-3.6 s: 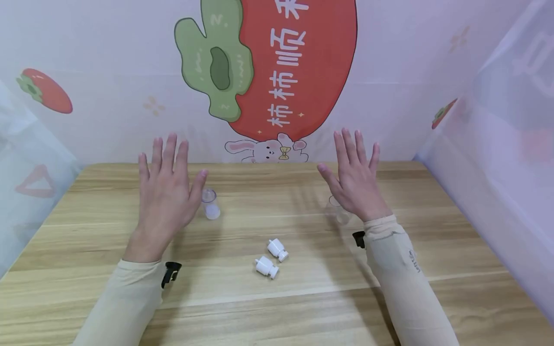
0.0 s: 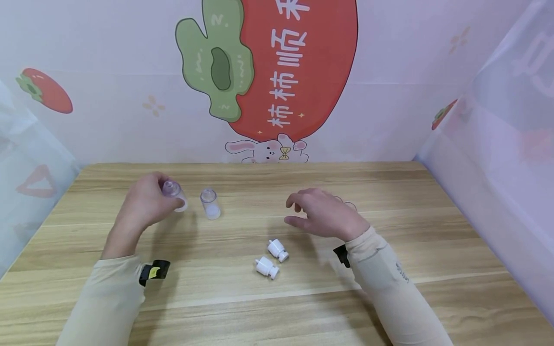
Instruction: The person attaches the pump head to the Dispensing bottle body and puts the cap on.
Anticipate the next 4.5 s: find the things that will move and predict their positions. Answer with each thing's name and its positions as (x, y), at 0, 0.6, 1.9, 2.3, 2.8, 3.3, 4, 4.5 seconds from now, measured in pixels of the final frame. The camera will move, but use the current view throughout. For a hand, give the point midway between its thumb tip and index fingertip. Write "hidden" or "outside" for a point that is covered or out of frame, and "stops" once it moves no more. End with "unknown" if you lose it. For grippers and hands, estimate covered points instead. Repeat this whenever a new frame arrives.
clear dispensing bottle body: (175, 196) (173, 182) (190, 170) (199, 176) (206, 181) (213, 186) (217, 189) (228, 196)
white pump head: (278, 250) (278, 250) (278, 250) (278, 249) (279, 248) (283, 244) (286, 230) (283, 222)
left hand: (173, 194) (168, 180) (190, 171) (200, 176) (207, 182) (214, 187) (217, 190) (227, 197)
right hand: (284, 218) (282, 221) (276, 248) (277, 251) (277, 253) (280, 250) (281, 236) (278, 227)

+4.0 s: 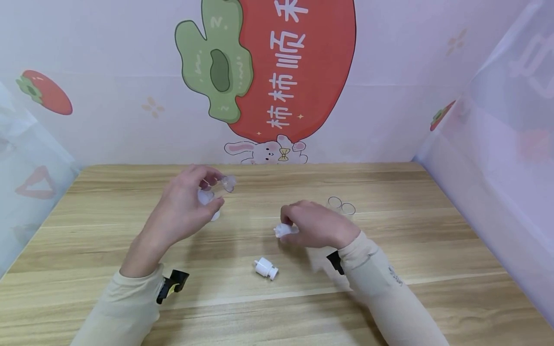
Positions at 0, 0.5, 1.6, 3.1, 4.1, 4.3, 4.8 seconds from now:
clear dispensing bottle body: (216, 190) (227, 197) (241, 206) (246, 208) (248, 211) stops
white pump head: (285, 231) (282, 223) (286, 201) (282, 197) (278, 200) stops
left hand: (216, 191) (226, 198) (239, 208) (244, 211) (249, 212) stops
right hand: (280, 236) (277, 228) (279, 209) (275, 201) (271, 205) stops

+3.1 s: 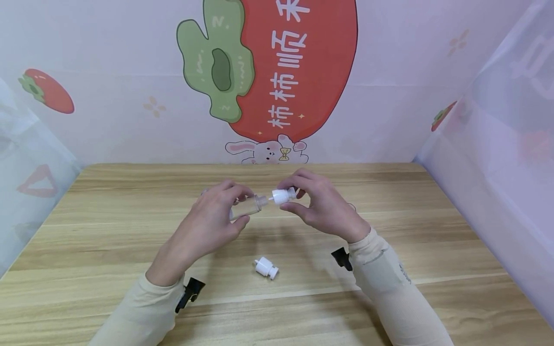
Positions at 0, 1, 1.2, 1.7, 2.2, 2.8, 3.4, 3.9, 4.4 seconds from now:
left hand: (245, 210) (250, 212) (251, 212) (252, 212) stops

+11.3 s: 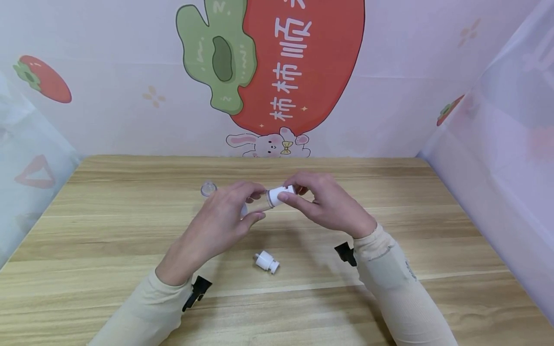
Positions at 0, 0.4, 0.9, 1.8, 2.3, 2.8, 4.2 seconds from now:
right hand: (276, 200) (277, 200) (277, 195) (277, 199) (275, 198) (275, 198) (292, 183)

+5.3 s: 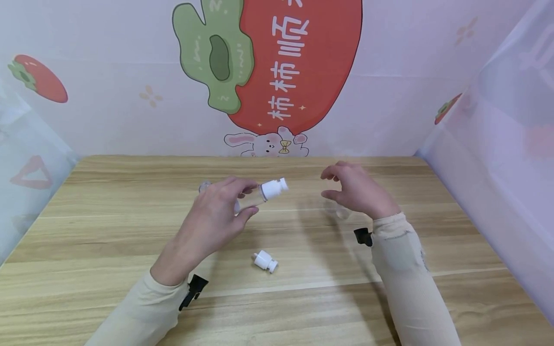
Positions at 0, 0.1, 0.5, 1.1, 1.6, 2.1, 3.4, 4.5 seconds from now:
clear plastic cap: (332, 205) (332, 205) (332, 205) (332, 205) (331, 201) (329, 201) (327, 188) (314, 182)
right hand: (320, 188) (321, 190) (323, 194) (325, 198) (325, 200) (325, 201) (321, 188) (310, 182)

